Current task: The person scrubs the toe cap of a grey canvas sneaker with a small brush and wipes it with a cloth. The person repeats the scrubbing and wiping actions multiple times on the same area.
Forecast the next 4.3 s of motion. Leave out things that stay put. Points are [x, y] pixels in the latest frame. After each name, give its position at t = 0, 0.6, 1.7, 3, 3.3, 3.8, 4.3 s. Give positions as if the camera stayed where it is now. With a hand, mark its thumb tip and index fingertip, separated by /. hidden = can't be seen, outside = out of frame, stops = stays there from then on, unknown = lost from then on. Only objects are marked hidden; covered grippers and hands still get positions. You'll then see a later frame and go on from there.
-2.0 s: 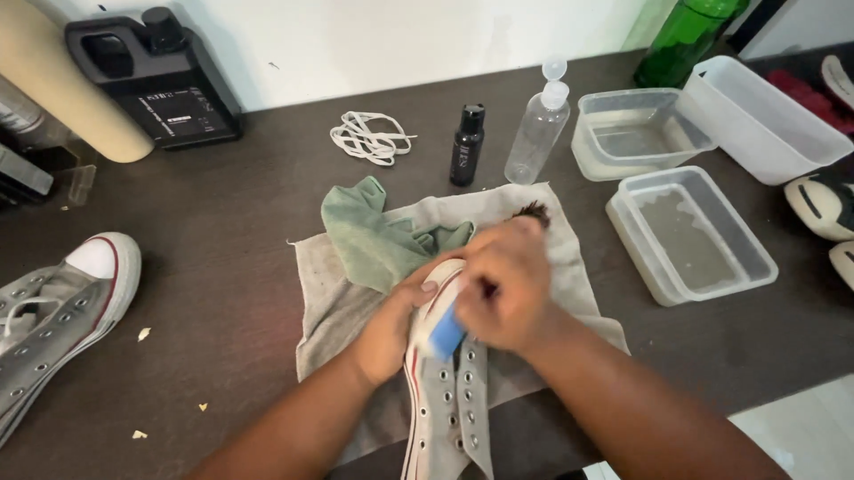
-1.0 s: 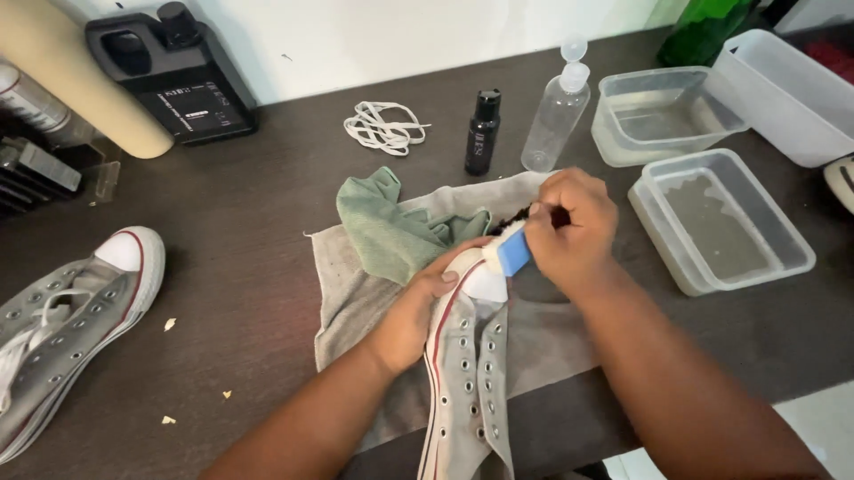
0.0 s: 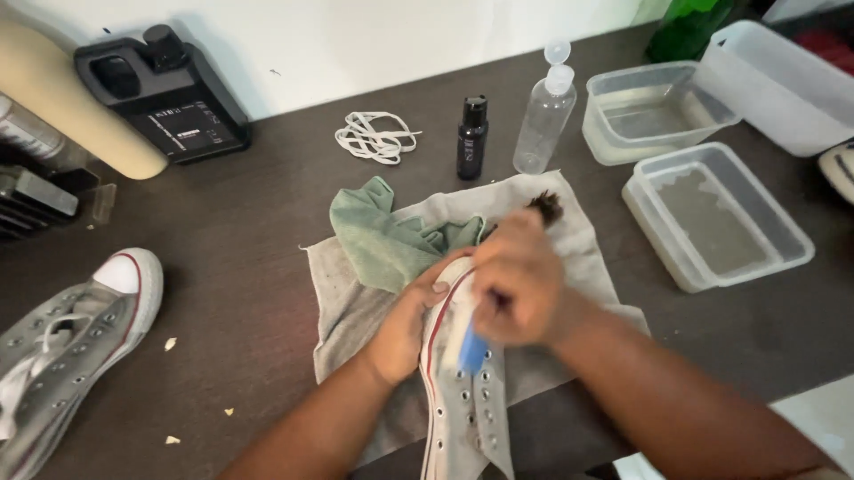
blue scrub brush with white bristles: [471, 339] [505, 277] [511, 270] [473, 336] [502, 272] [458, 331] [490, 275]
right hand: [468, 295]/[489, 298] [515, 227]/[526, 237] [524, 222]/[538, 236] [475, 284]/[493, 291] [512, 220]/[528, 233] [466, 273]/[489, 288] [502, 220]/[518, 245]

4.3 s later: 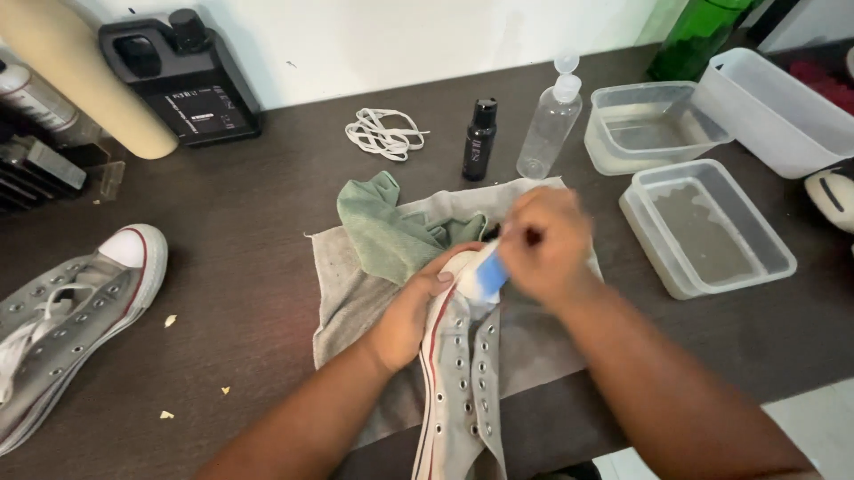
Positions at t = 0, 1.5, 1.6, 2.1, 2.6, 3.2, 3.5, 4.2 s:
blue scrub brush with white bristles: [491, 269] [473, 325] [508, 267] [502, 273] [471, 326] [508, 267] [509, 264] [503, 282]
right hand: [506, 218]/[520, 242] [477, 274]/[487, 283] [526, 216]/[536, 233] [518, 227]/[528, 245] [480, 273]/[497, 290] [524, 220]/[532, 238] [525, 217]/[538, 232] [517, 232]/[527, 248]

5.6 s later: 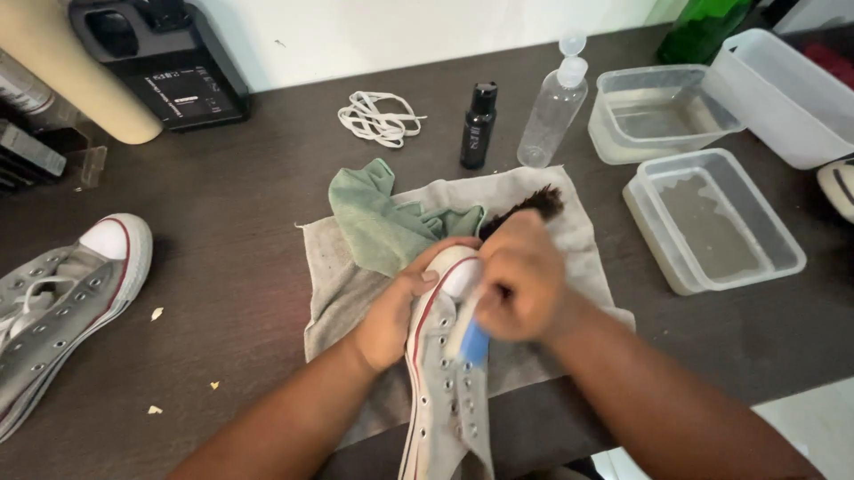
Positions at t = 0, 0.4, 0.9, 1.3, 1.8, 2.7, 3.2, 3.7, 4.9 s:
blue scrub brush with white bristles: [472, 332] [471, 320] [499, 264] [484, 270] [431, 333] [470, 275] [457, 279] [434, 322] [565, 236]
left hand: [437, 276]/[468, 234] [435, 277]/[468, 235] [446, 279]/[483, 233] [447, 276]/[482, 230] [442, 267]/[470, 225] [441, 281]/[477, 238] [449, 273]/[483, 234] [445, 279]/[477, 235] [448, 285]/[495, 240]
right hand: [478, 285]/[495, 293] [483, 272]/[497, 281] [532, 214]/[545, 233] [526, 216]/[538, 235] [467, 279]/[482, 290] [509, 220]/[521, 235] [503, 218]/[514, 234] [463, 263]/[480, 275] [592, 197]/[580, 201]

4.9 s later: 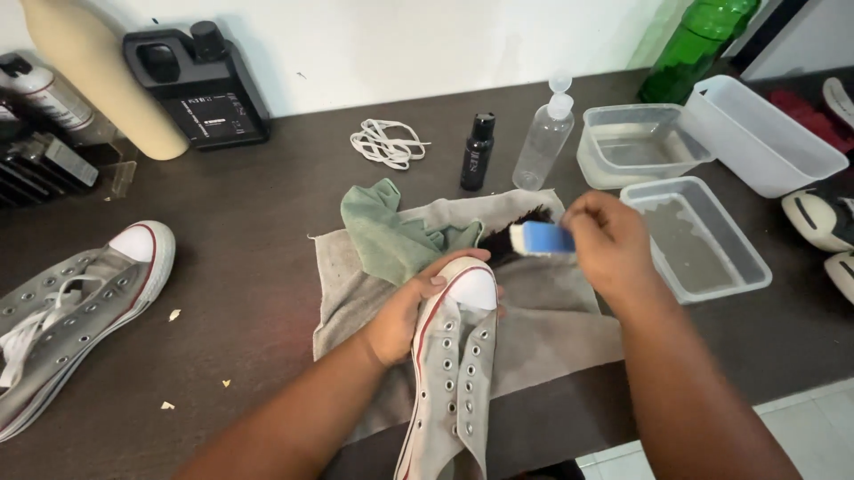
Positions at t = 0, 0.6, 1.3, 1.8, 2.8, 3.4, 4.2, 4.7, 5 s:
unlaced grey canvas sneaker: [452, 377] [447, 378] [449, 384] [451, 389] [453, 401] [445, 397] [442, 385] [436, 378] [434, 380]
blue scrub brush with white bristles: [552, 239] [501, 289] [539, 300] stops
green cloth: [395, 236] [395, 236] [410, 221] [455, 307] [456, 255] [466, 266] [450, 240] [545, 258] [490, 241]
left hand: [450, 286]/[492, 250] [443, 280]/[479, 243] [451, 275]/[484, 243] [450, 286]/[479, 252] [456, 268]/[477, 248] [444, 283]/[453, 293] [442, 320]/[432, 289] [429, 280]/[481, 241] [424, 280]/[452, 276]
right hand: [579, 215]/[569, 219] [550, 258]/[549, 239] [392, 213]/[387, 180] [458, 338]/[436, 260] [418, 206]/[441, 227] [476, 275]/[483, 215] [463, 289]/[470, 214] [564, 255]/[559, 226] [532, 311]/[501, 244]

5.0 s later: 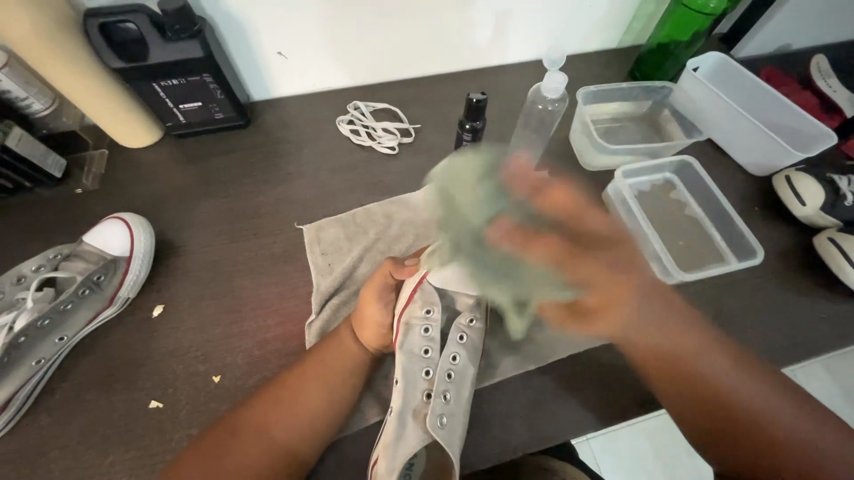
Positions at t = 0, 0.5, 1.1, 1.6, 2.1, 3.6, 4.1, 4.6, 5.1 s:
unlaced grey canvas sneaker: [432, 369] [434, 369] [430, 367] [426, 360] [433, 363] [439, 353] [434, 352] [442, 350] [441, 351]
blue scrub brush with white bristles: [549, 289] [549, 289] [549, 289] [549, 289] [541, 280] [448, 202] [388, 257] [410, 205] [382, 198]
green cloth: [487, 227] [533, 195] [366, 245] stops
left hand: [419, 268]/[447, 263] [422, 270]/[478, 237] [432, 260]/[469, 250] [416, 263]/[470, 222] [426, 257]/[469, 219] [455, 235]/[475, 227] [458, 240]/[477, 224] stops
right hand: [535, 299]/[502, 229] [579, 158]/[556, 136] [396, 235]/[399, 236] [540, 277]/[531, 253] [560, 298]/[556, 262] [496, 201]/[516, 221] [426, 293]/[449, 293] [483, 225]/[498, 231] [470, 225]/[487, 233]

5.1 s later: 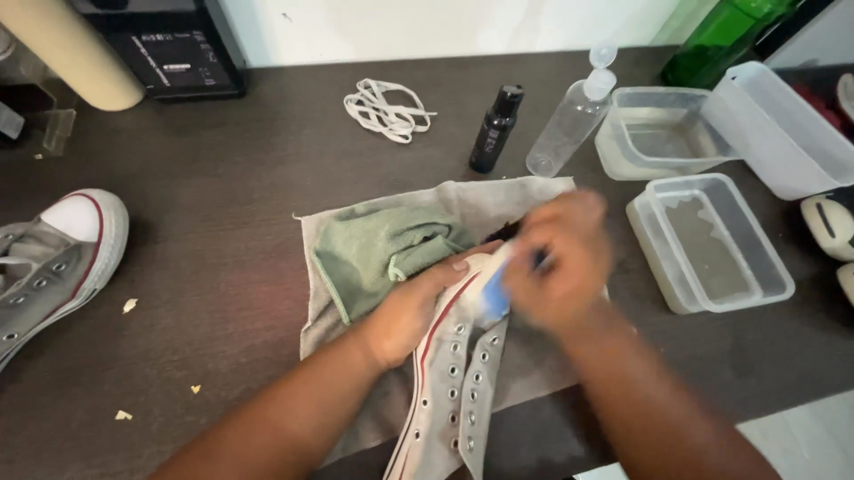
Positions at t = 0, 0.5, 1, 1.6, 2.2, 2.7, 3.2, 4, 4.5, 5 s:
blue scrub brush with white bristles: [495, 287] [449, 350] [517, 262] [447, 354] [480, 310] [454, 365] [521, 271] [513, 289] [451, 378] [515, 307]
left hand: [486, 260]/[504, 240] [485, 258]/[500, 239] [483, 266]/[498, 241] [465, 274]/[484, 250] [473, 262]/[488, 240] [485, 261]/[505, 234] [485, 264]/[506, 243] [475, 269]/[499, 242] [489, 298]/[508, 242] [486, 268]/[506, 241]
right hand: [506, 248]/[520, 255] [435, 310]/[460, 316] [532, 210]/[563, 246] [429, 308]/[455, 319] [475, 261]/[496, 279] [434, 319]/[458, 325] [526, 227]/[547, 243] [517, 239]/[536, 256] [430, 323]/[457, 335] [514, 271]/[522, 275]

